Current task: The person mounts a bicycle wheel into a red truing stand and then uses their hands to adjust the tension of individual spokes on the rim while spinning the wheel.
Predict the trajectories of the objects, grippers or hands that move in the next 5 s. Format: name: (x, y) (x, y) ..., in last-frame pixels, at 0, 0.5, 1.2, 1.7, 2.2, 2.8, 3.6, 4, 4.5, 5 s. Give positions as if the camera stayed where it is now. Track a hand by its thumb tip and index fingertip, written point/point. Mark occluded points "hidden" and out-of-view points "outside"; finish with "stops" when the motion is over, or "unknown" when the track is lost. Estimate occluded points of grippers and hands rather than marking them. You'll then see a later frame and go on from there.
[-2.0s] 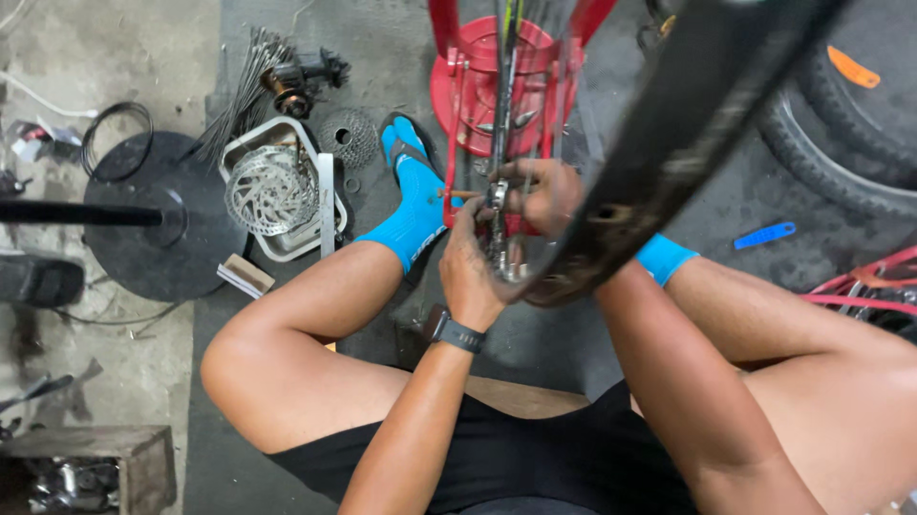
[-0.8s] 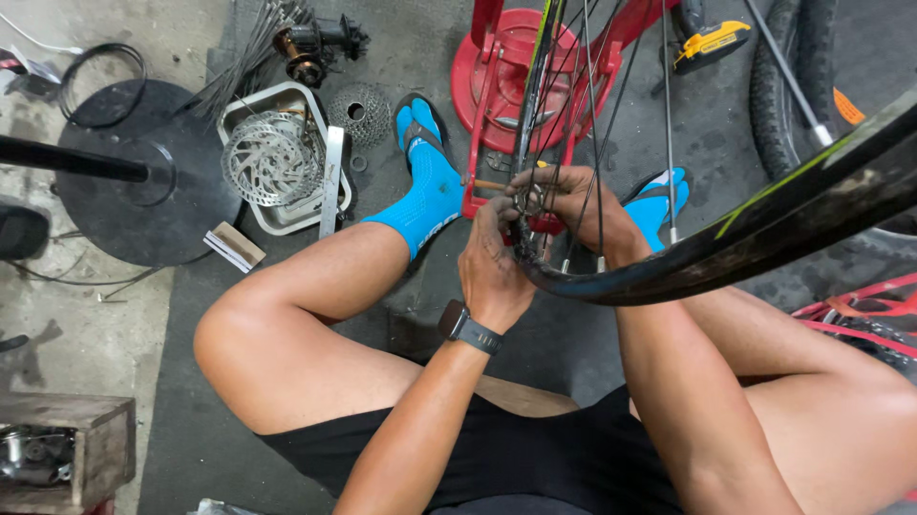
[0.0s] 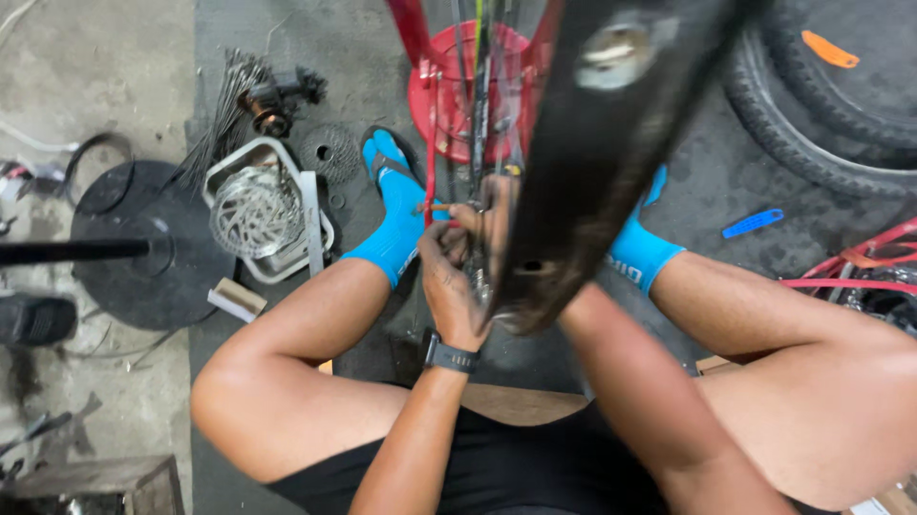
black spoked bicycle wheel: (587, 143) (408, 139) (370, 137) (416, 146) (384, 141) (380, 148) (477, 164) (456, 151) (448, 146) (445, 150)
small silver spoke wrench: hidden hidden (481, 201) (485, 202) (477, 204) (468, 221) hidden hidden hidden hidden
left hand: (490, 248)/(448, 221) (483, 258)/(480, 249) (488, 253)/(477, 237) (497, 243)/(485, 217) (490, 249)/(479, 229) (486, 273)/(486, 252) (484, 269)/(470, 242) (481, 266)/(471, 244) (495, 277)/(481, 248) (495, 268)/(474, 234)
right hand: (466, 240)/(457, 213) (453, 218)/(450, 203) (474, 219)/(475, 196) (483, 220)/(472, 192) (461, 229)/(462, 210) (469, 237)/(448, 218) (468, 198)/(455, 185) (475, 229)/(465, 199) (491, 207)/(475, 192) (479, 210)/(472, 193)

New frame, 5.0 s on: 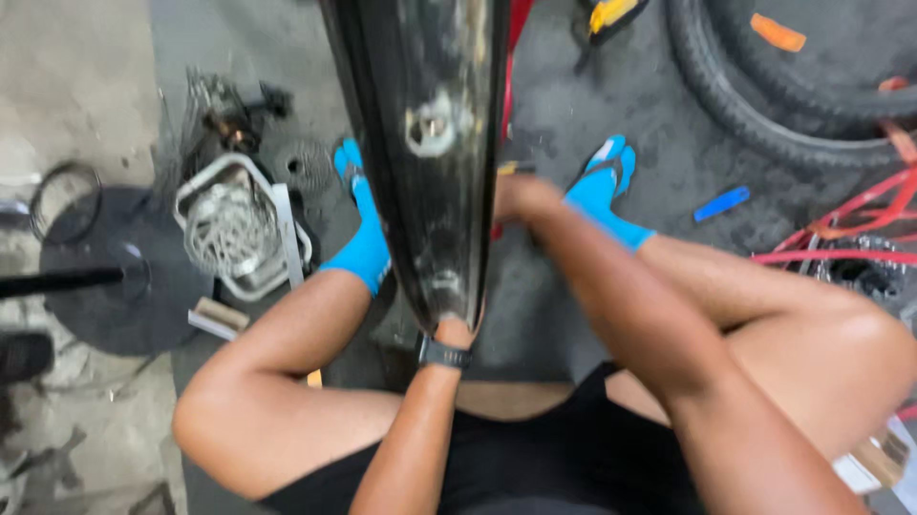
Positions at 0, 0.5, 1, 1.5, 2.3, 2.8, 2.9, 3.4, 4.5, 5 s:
black spoked bicycle wheel: (427, 157) (422, 158) (417, 154) (408, 161) (447, 162) (424, 158) (431, 159) (401, 157) (362, 151) (404, 155)
left hand: (481, 273)/(459, 240) (485, 274)/(477, 254) (483, 274)/(475, 254) (481, 270)/(472, 253) (463, 263)/(450, 234) (458, 270)/(449, 251) (454, 266)/(442, 246) (466, 255)/(451, 231) (464, 267)/(464, 259) (467, 270)/(445, 244)
right hand: (463, 216)/(456, 199) (453, 212)/(445, 184) (440, 211)/(433, 175) (454, 223)/(448, 198) (496, 204)/(491, 186) (467, 221)/(458, 203) (466, 224)/(457, 208) (452, 222)/(452, 197) (441, 211)/(440, 200) (444, 208)/(443, 180)

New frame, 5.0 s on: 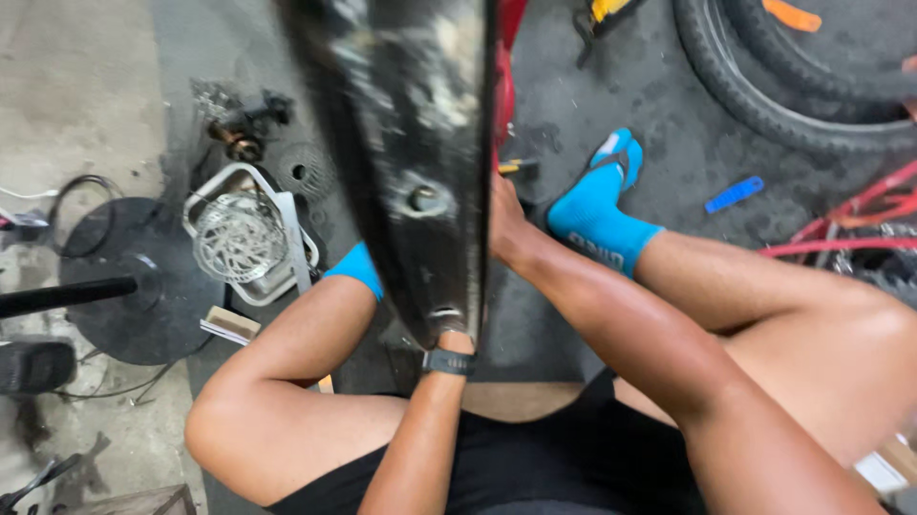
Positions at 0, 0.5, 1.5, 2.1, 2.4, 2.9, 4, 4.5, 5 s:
black spoked bicycle wheel: (405, 157) (422, 164) (356, 156) (312, 151) (331, 152) (333, 153) (306, 149) (356, 166) (353, 167)
small silver spoke wrench: hidden hidden (457, 205) (469, 208) (461, 216) (453, 226) (449, 216) (490, 183) (460, 211)
left hand: (473, 271)/(450, 246) (476, 276)/(456, 248) (471, 258)/(464, 244) (473, 258)/(439, 235) (474, 256)/(442, 231) (481, 265)/(460, 244) (467, 250)/(429, 228) (484, 261)/(452, 236) (469, 258)/(443, 232)
right hand: (445, 211)/(443, 183) (441, 215)/(426, 191) (445, 228)/(436, 211) (468, 223)/(457, 195) (461, 232)/(450, 208) (464, 236)/(440, 220) (443, 230)/(443, 220) (488, 195)/(480, 177) (461, 228)/(448, 202)

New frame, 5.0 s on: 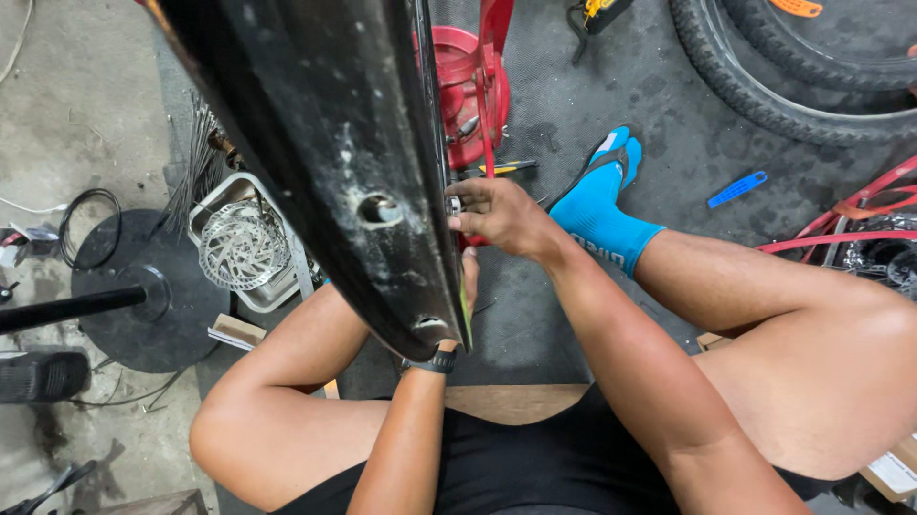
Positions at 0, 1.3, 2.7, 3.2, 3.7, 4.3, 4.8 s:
black spoked bicycle wheel: (344, 164) (343, 160) (341, 162) (311, 158) (272, 151) (283, 153) (260, 153)
small silver spoke wrench: (454, 205) hidden hidden (442, 213) (497, 181) (469, 205) (472, 200)
left hand: (467, 253)/(439, 227) (473, 268)/(461, 246) (463, 271)/(462, 252) (465, 258)/(453, 238) (480, 258)/(409, 214) (475, 252)/(425, 210) (468, 254)/(425, 218)
right hand: (456, 222)/(442, 196) (437, 211)/(435, 199) (436, 209)/(436, 198) (443, 223)/(444, 219) (494, 192)/(493, 166) (470, 212)/(460, 195) (472, 209)/(465, 193)

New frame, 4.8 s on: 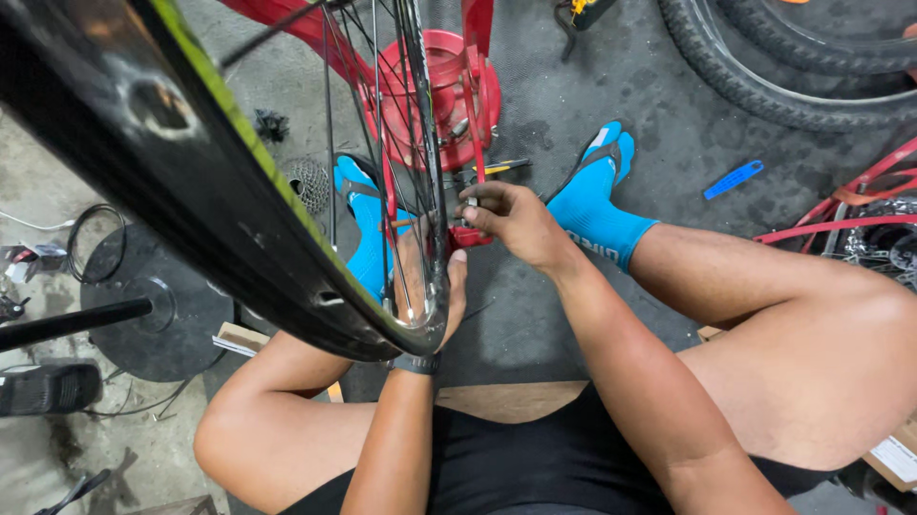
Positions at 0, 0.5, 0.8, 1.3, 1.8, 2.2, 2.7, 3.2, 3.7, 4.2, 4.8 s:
black spoked bicycle wheel: (258, 164) (260, 164) (268, 169) (323, 168) (402, 162) (450, 159) (359, 168) (298, 163) (304, 162) (338, 170) (359, 168)
small silver spoke wrench: (470, 205) (462, 213) (449, 220) (434, 215) (450, 207) (464, 200) (481, 191) (477, 202) (453, 210) (443, 210) hidden
left hand: (466, 258)/(422, 224) (466, 256)/(430, 229) (467, 252)/(432, 237) (465, 246)/(448, 233) (470, 253)/(442, 231) (480, 256)/(443, 229) (484, 253)/(437, 202) (475, 256)/(434, 211) (470, 242)/(442, 220) (466, 241)/(444, 226) (467, 251)/(441, 227)
right hand: (469, 214)/(462, 198) (462, 223)/(451, 204) (449, 232)/(436, 212) (431, 226)/(434, 206) (440, 206)/(423, 186) (468, 200)/(455, 187) (475, 204)/(467, 187) (470, 216)/(464, 198) (455, 222)/(444, 203) (431, 219)/(447, 201) (454, 227)/(426, 216)

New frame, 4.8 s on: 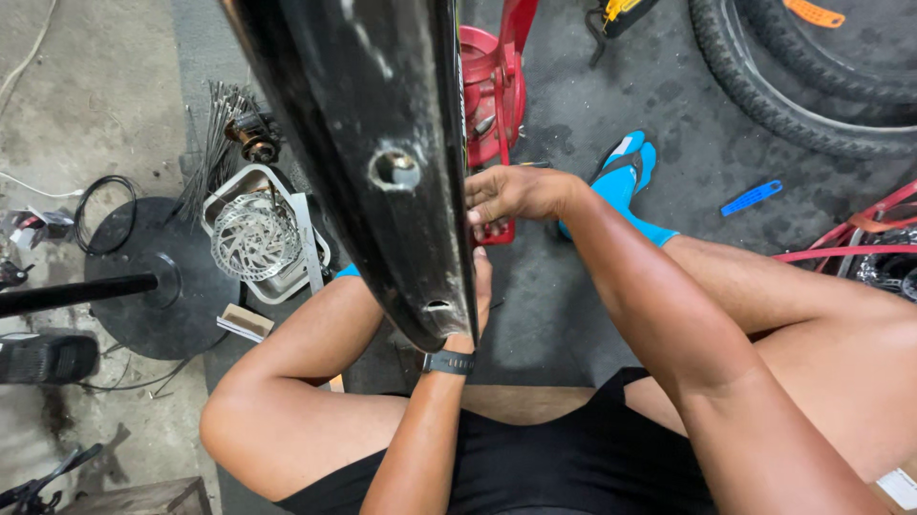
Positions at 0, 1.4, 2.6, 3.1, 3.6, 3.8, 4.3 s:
black spoked bicycle wheel: (380, 157) (345, 153) (396, 159) (346, 153) (280, 142) stops
small silver spoke wrench: hidden (458, 207) hidden (458, 211) (520, 179) (521, 182) (489, 202)
left hand: (484, 248)/(458, 222) (480, 252)/(472, 236) (470, 258)/(461, 244) (486, 246)/(460, 226) (501, 267)/(443, 219) (497, 262)/(430, 210) (483, 246)/(452, 207)
right hand: (472, 223)/(443, 210) (455, 217)/(439, 203) (457, 205)/(452, 192) (457, 225)/(451, 205) (514, 190)/(501, 178) (513, 192)/(500, 179) (486, 217)/(478, 192)

